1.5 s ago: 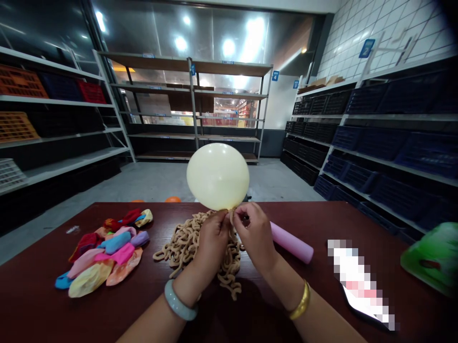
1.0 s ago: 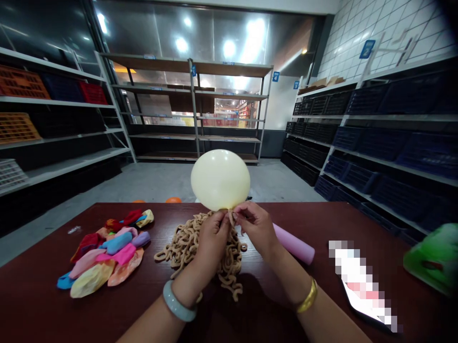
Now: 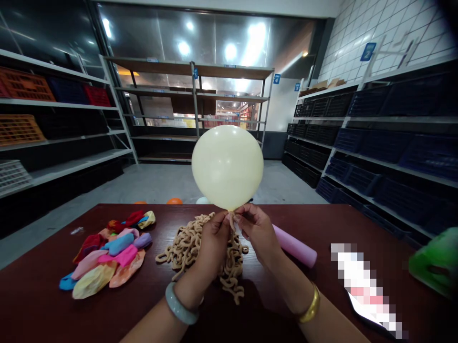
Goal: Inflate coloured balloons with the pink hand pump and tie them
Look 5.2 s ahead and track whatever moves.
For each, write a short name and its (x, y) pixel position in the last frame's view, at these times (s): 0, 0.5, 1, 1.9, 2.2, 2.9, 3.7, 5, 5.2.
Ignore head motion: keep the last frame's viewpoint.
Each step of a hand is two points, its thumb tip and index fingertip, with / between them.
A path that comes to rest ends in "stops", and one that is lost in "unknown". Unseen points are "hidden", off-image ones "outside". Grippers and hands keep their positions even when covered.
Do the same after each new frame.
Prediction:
pale yellow balloon: (228, 168) (220, 172) (206, 169) (221, 175) (226, 173) (214, 180) (221, 172) hidden hidden
left hand: (232, 216)/(237, 220) (233, 219)/(237, 221) (232, 218)/(236, 225) (235, 219)/(236, 228) (235, 216)/(237, 223) (246, 223)/(247, 236) (229, 214)/(232, 218) (190, 209)/(198, 203) (180, 203)/(179, 194)
right hand: (235, 216)/(238, 216) (235, 217)/(240, 221) (237, 216)/(235, 216) (237, 218)/(239, 217) (241, 212)/(243, 215) (252, 203)/(252, 211) (229, 203)/(232, 206) unknown

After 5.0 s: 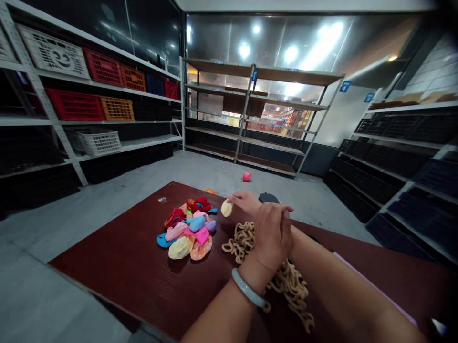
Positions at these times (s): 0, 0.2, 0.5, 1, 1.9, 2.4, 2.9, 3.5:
pale yellow balloon: hidden hidden (286, 200) (310, 224) (256, 206) (256, 211) (267, 215) (268, 214)
pink hand pump: (369, 284) (369, 284) (369, 284) (369, 284) (330, 250) (326, 253) stops
left hand: (286, 214)/(294, 211) (273, 205)/(269, 195) (288, 209)/(276, 193) (320, 238)/(313, 233) (261, 203)/(265, 203) (275, 205)/(278, 209) (296, 215)/(292, 217) (302, 218)/(300, 217)

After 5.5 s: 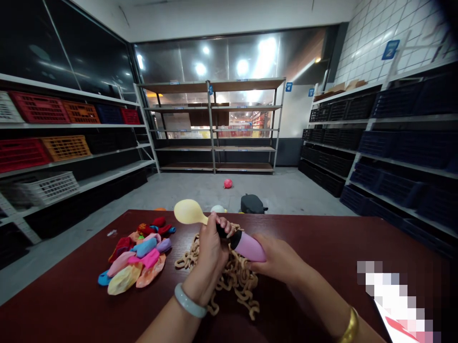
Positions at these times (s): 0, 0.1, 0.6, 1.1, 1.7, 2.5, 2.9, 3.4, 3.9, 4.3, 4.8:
pale yellow balloon: (189, 212) (190, 216) (159, 212) (189, 213) (173, 210) (144, 208) (179, 215) (162, 206) (164, 213) (182, 209) (141, 206)
left hand: (218, 212)/(221, 223) (216, 210)/(217, 222) (190, 205)/(189, 215) (215, 210)/(219, 223) (203, 206)/(204, 219) (179, 200)/(180, 212) (212, 210)/(216, 224) (201, 203)/(203, 217) (203, 207)/(205, 218) (223, 212)/(224, 225) (185, 201)/(183, 213)

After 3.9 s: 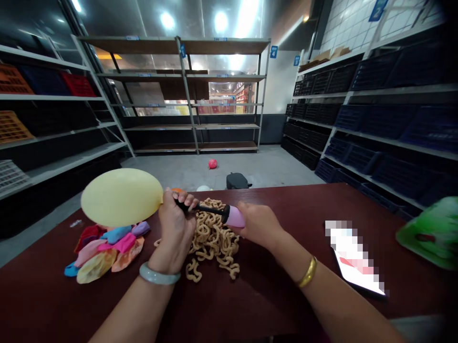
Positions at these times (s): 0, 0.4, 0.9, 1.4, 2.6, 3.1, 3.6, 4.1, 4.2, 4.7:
pale yellow balloon: (122, 197) (144, 190) (87, 191) (148, 195) (141, 189) (75, 193) (138, 192) (75, 185) (68, 197) (155, 187)
left hand: (174, 187)/(177, 198) (196, 189)/(198, 203) (152, 182)/(151, 195) (196, 190)/(202, 205) (193, 188)/(199, 203) (152, 181)/(153, 194) (202, 192)/(203, 205) (153, 181)/(153, 195) (150, 182)/(149, 195) (203, 193)/(206, 204)
right hand: (232, 226)/(240, 214) (223, 231)/(232, 216) (231, 227)/(239, 215) (226, 231)/(233, 217) (224, 230)/(232, 216) (231, 228)/(239, 216) (226, 231)/(233, 217) (229, 230)/(236, 218) stops

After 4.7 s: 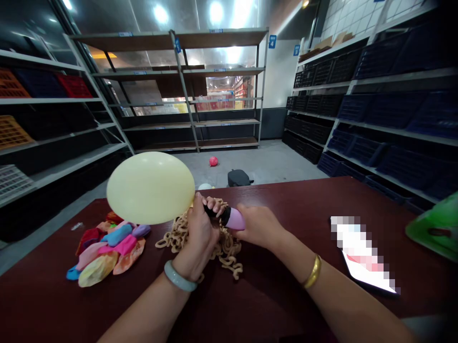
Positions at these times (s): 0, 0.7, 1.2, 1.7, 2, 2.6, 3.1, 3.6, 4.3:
pale yellow balloon: (151, 188) (52, 200) (136, 192) (91, 191) (65, 195) (126, 199) (41, 196) (118, 202) (42, 203)
left hand: (202, 192)/(205, 204) (146, 183)/(145, 196) (199, 192)/(204, 205) (163, 182)/(165, 195) (152, 182)/(155, 195) (194, 190)/(200, 204) (145, 182)/(147, 195) (200, 193)/(204, 206) (146, 181)/(150, 195)

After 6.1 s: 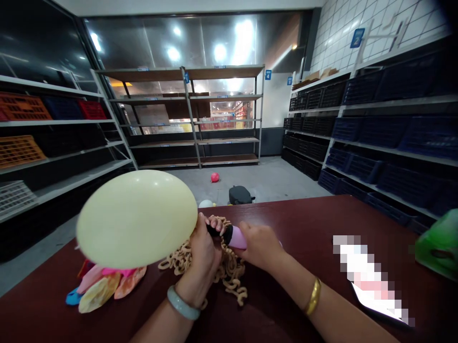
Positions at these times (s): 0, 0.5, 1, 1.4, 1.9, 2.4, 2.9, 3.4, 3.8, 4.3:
pale yellow balloon: (137, 219) (78, 215) (143, 209) (143, 202) (50, 227) (133, 216) (135, 214) (147, 196) (204, 189) (253, 180)
pink hand pump: (239, 238) (244, 233) (241, 236) (237, 238) (244, 232) (238, 237) (242, 238) (271, 220) (291, 246) (291, 246)
left hand: (206, 211)/(210, 224) (161, 201)/(161, 213) (201, 211)/(205, 223) (200, 209)/(203, 220) (156, 202)/(160, 214) (204, 212)/(209, 224) (197, 211)/(199, 222) (198, 208)/(200, 212) (232, 223)/(226, 242) (250, 236)/(246, 253)
right hand: (235, 246)/(241, 234) (238, 241)/(246, 228) (236, 245)/(242, 232) (234, 246)/(241, 234) (239, 240)/(246, 225) (234, 246)/(236, 225) (238, 243)/(228, 223) (269, 227)/(266, 212) (243, 228)/(237, 229) (242, 226)/(232, 229)

